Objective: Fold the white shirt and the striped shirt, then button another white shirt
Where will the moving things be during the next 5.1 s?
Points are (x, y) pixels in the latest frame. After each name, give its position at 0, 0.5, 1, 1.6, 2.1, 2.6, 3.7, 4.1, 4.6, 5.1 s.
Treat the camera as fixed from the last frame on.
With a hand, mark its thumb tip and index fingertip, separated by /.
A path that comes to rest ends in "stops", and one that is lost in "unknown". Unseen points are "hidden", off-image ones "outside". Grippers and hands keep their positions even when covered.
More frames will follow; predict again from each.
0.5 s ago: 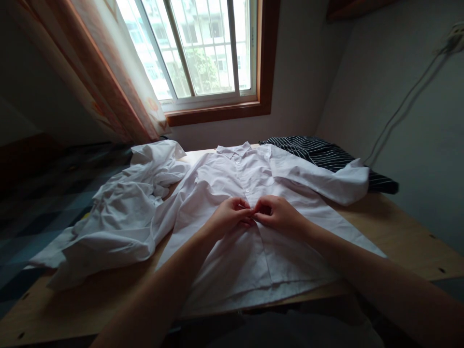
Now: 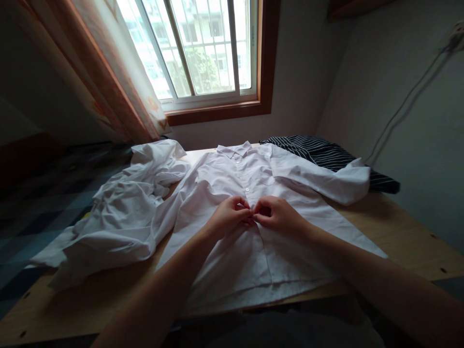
white button-up shirt: (250, 198) (250, 198) (252, 198) (253, 198) (252, 199) (253, 199) (250, 204) (249, 206) (249, 209) (251, 211)
left hand: (257, 212)/(248, 209) (257, 212)/(248, 207) (259, 213)/(251, 203) (258, 214)/(250, 204) (259, 208)/(250, 204) (259, 213)/(250, 204) (258, 283)/(261, 265) (260, 287)/(266, 277) (258, 291)/(261, 294) (268, 326)/(265, 305)
right hand: (256, 216)/(256, 217) (254, 213)/(257, 217) (255, 211)/(256, 217) (254, 209)/(258, 217) (255, 207)/(261, 218) (255, 208)/(261, 217) (283, 262)/(276, 258) (283, 272)/(275, 274) (293, 280)/(281, 283) unknown

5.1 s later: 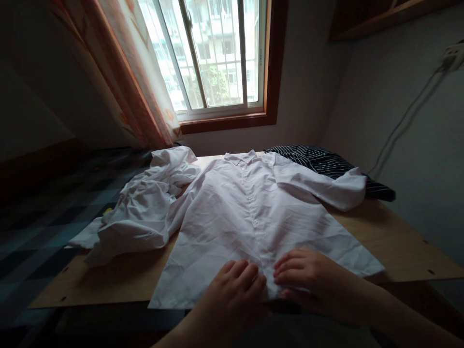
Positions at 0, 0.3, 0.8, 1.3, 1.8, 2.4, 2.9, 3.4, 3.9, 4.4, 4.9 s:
white button-up shirt: (252, 209) (253, 209) (254, 211) (255, 230) (255, 226) (258, 242) (258, 242) (258, 249) (257, 246) stops
left hand: (264, 308)/(261, 289) (214, 291)/(239, 276) (207, 298)/(210, 315) (246, 198)/(247, 197) (242, 189)/(234, 182) (251, 213)/(239, 196) (225, 208)/(218, 198) (238, 193)/(231, 189) (248, 196)/(247, 186) unknown

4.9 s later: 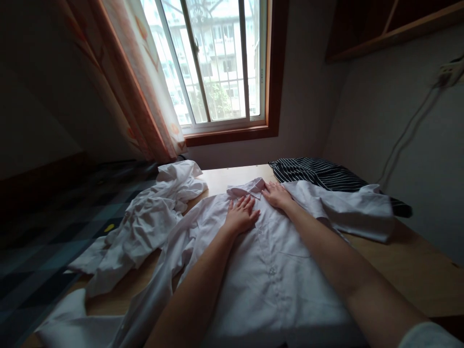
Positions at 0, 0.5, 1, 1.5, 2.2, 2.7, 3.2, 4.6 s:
right hand: (262, 191)/(266, 183) (270, 191)/(267, 189) (270, 192)/(268, 189) (269, 190)/(269, 186) (288, 181)/(289, 183) (288, 180)/(287, 183) (289, 180)/(289, 182) (271, 192)/(267, 191)

